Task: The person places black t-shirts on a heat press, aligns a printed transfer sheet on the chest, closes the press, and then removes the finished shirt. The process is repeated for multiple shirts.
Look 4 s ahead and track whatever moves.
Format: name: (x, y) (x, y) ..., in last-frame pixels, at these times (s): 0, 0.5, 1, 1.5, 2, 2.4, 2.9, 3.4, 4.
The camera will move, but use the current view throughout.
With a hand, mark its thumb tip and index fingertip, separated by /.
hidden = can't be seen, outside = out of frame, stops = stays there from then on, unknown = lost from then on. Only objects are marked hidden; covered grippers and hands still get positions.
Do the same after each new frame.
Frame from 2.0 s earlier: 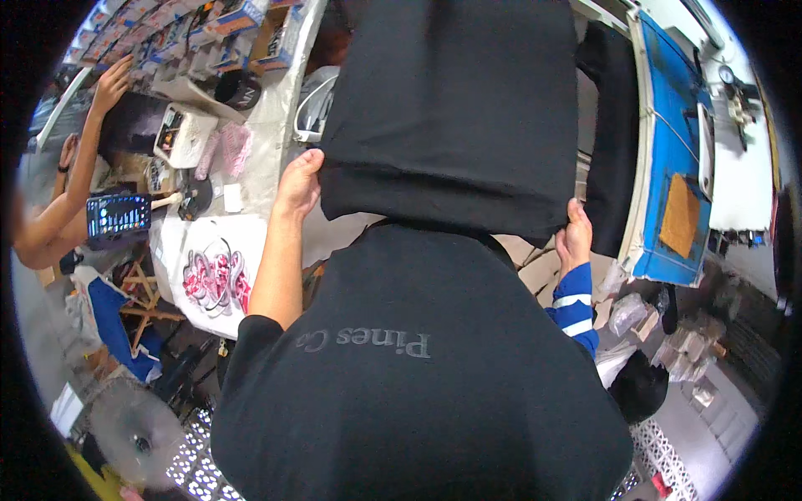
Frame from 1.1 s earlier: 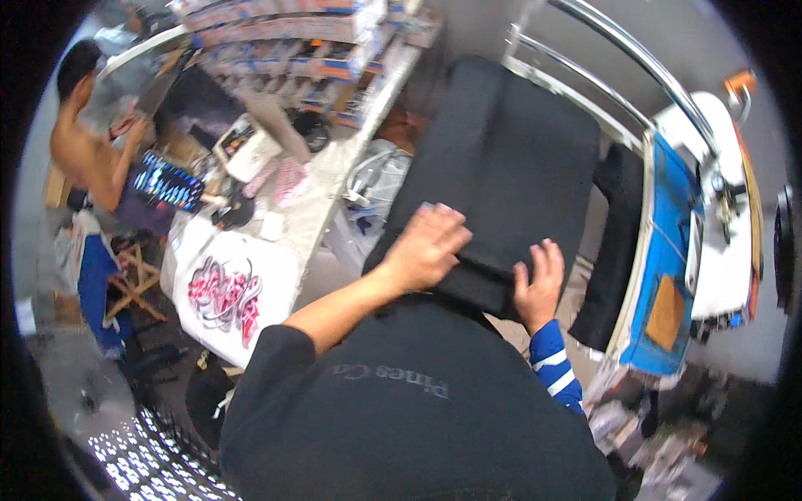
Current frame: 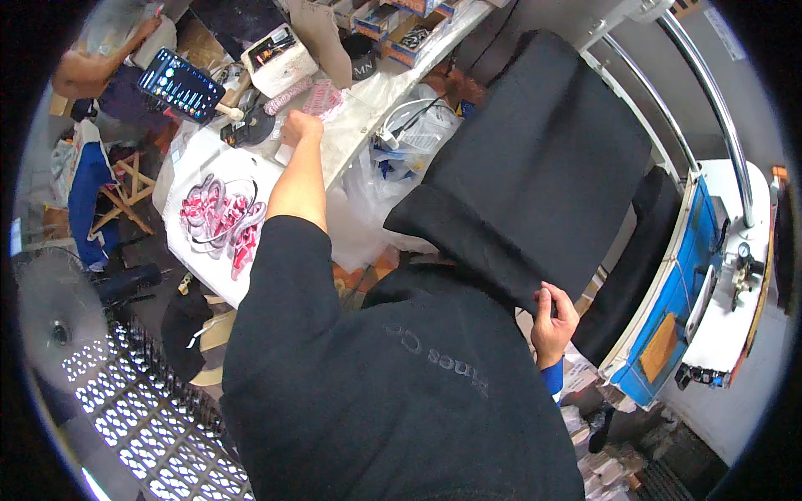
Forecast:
small pink printed transfer sheet: hidden (304, 113) (295, 125) (521, 199) (566, 193) (565, 204) (599, 155) (604, 144) (590, 142)
left hand: (313, 119)/(296, 116) (305, 117)/(303, 116) (294, 121)/(288, 121) (550, 213)/(549, 210) (587, 197)/(584, 192) (579, 82)/(588, 85) (606, 112)/(611, 117) (588, 145)/(598, 132) (554, 63)/(562, 57)
right hand: (544, 291)/(543, 285) (570, 272)/(569, 267) (556, 264)/(555, 260) (571, 223)/(569, 218) (598, 208)/(594, 208) (600, 212)/(598, 213) (625, 166)/(621, 171) (607, 167)/(622, 164) (640, 170)/(636, 171)

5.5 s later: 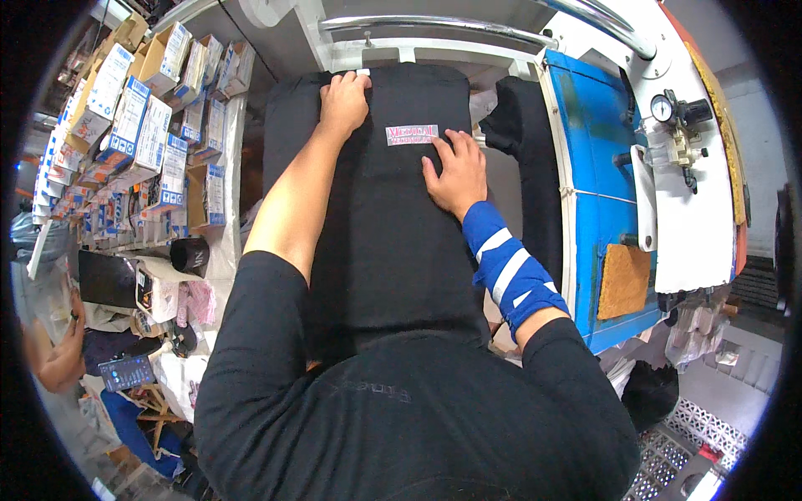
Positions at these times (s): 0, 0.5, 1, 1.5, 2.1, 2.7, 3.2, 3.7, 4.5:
small pink printed transfer sheet: (411, 134) (411, 133) (411, 131) (411, 132) (412, 134) (413, 133) (412, 134) (412, 135) (416, 150)
left hand: (358, 92)/(366, 84) (376, 138)/(380, 124) unknown
right hand: (428, 160)/(437, 138) (427, 158)/(437, 138) (427, 158)/(437, 138) (427, 159)/(437, 138) (427, 159)/(436, 138) (476, 124)/(467, 128) (435, 155)/(448, 131) (424, 166)/(436, 140) (626, 295)/(631, 289)

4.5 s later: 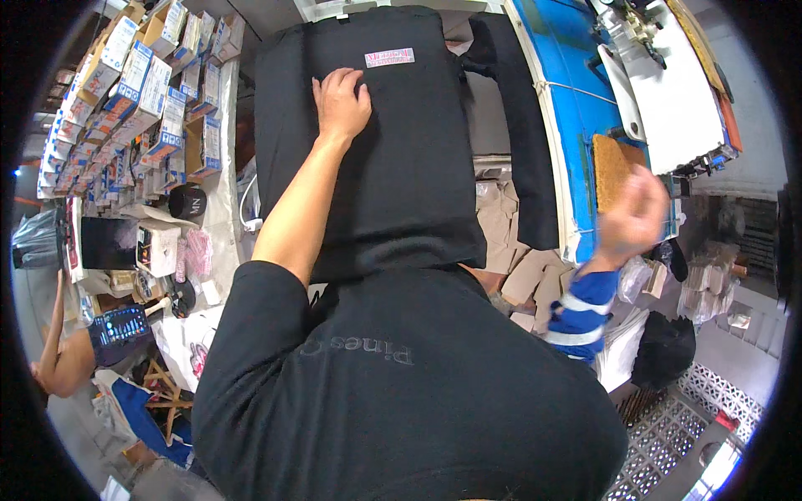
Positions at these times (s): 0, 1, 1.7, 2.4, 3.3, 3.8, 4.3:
black t-shirt with Medical Technology print: (524, 132) (524, 132) (524, 132) (655, 172) (549, 372) (579, 318) (586, 264)
blue and white heat press head: (620, 100) (543, 105) (411, 120) (423, 122) stops
left hand: (362, 86)/(359, 73) (266, 244)/(259, 237) (359, 310)/(357, 309) (536, 208)/(558, 208) (527, 362)/(536, 342) (495, 347)/(496, 342) (597, 252)/(595, 245)
right hand: (620, 167)/(624, 161) (574, 162)/(601, 153) (417, 183)/(474, 120) (667, 248)/(663, 249) (587, 416)/(585, 394) (655, 305)/(650, 297) (611, 233)/(615, 228)

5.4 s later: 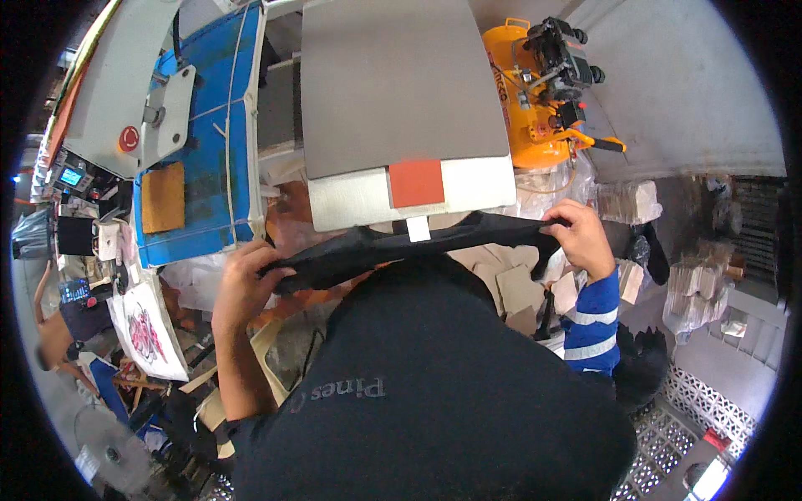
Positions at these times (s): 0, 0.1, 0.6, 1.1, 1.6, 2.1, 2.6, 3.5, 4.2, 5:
black t-shirt with Medical Technology print: (414, 247) (413, 229) (392, 71) (396, 118) (399, 130) (395, 137) (396, 136) (272, 105) stops
blue and white heat press head: (169, 125) (169, 125) (169, 125) (169, 125) (169, 125) (169, 125) (169, 125) (169, 125) (169, 125) (141, 178)
left hand: (287, 271)/(280, 255) (255, 258)/(252, 245) outside (275, 14)/(273, 15) (344, 26)/(342, 25) (283, 38)/(276, 43) (324, 219)/(303, 196) (294, 265)/(285, 257) (170, 342)/(154, 340) (124, 232)/(102, 245)
right hand: (549, 230)/(550, 220) (571, 214)/(569, 205) outside outside (419, 24)/(423, 20) (481, 18)/(481, 21) (516, 203)/(513, 214) (419, 94)/(431, 72) (373, 53)/(380, 29) (424, 265)/(427, 234)

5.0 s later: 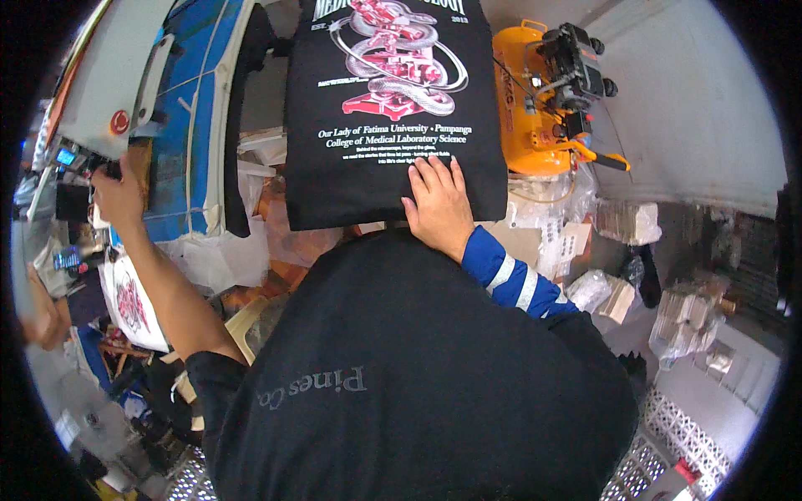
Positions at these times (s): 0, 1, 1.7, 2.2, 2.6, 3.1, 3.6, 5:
black t-shirt with plain back: (241, 138) (241, 138) (241, 138) (233, 126) (202, 161) (312, 317) (219, 256) (217, 126)
blue and white heat press head: (150, 106) (336, 32) (453, 54) (389, 31) stops
left hand: (126, 154)/(102, 169) (154, 258)/(154, 251) (137, 193)/(138, 192) (144, 96)/(160, 88) (105, 155)/(110, 142) (160, 219)/(149, 199) (128, 267)/(122, 261) (140, 79)/(142, 78)
right hand: (408, 202)/(413, 170) (271, 38)/outside (568, 49)/(594, 74) (270, 108)/(279, 100) (134, 45)/(147, 44) unknown

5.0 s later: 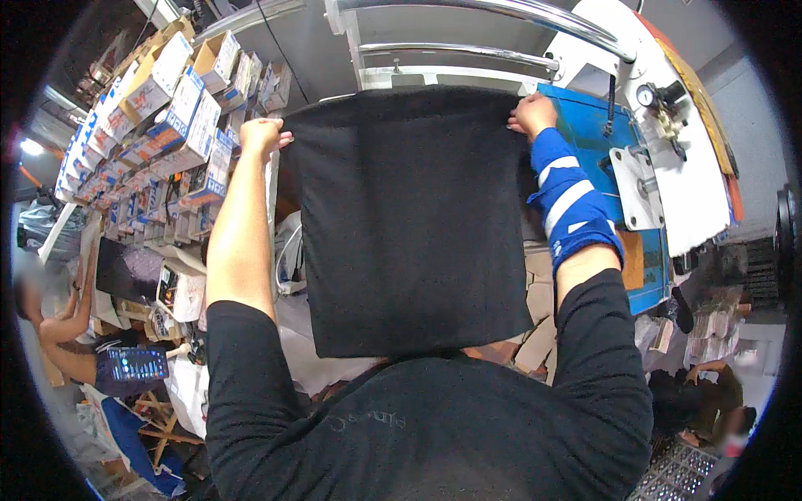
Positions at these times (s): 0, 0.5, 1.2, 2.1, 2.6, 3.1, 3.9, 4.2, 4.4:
black t-shirt with plain back: (414, 219) (413, 216) (404, 211) (416, 209) (406, 223) (415, 235) (400, 238) (409, 239) (409, 237)
left hand: (280, 122)/(281, 122) (349, 116)/(351, 102) (315, 114)/(308, 122) (360, 245)/(355, 212) (307, 268)/(297, 259) (330, 288)/(317, 281) (308, 299)/(316, 297) (329, 237)/(314, 221) (300, 219)/(297, 214)
right hand: (516, 102)/(516, 103) (462, 116)/(470, 99) (480, 101)/(482, 111) (446, 246)/(469, 213) (483, 270)/(490, 269) (505, 272)/(513, 269) (531, 278)/(526, 280) stops

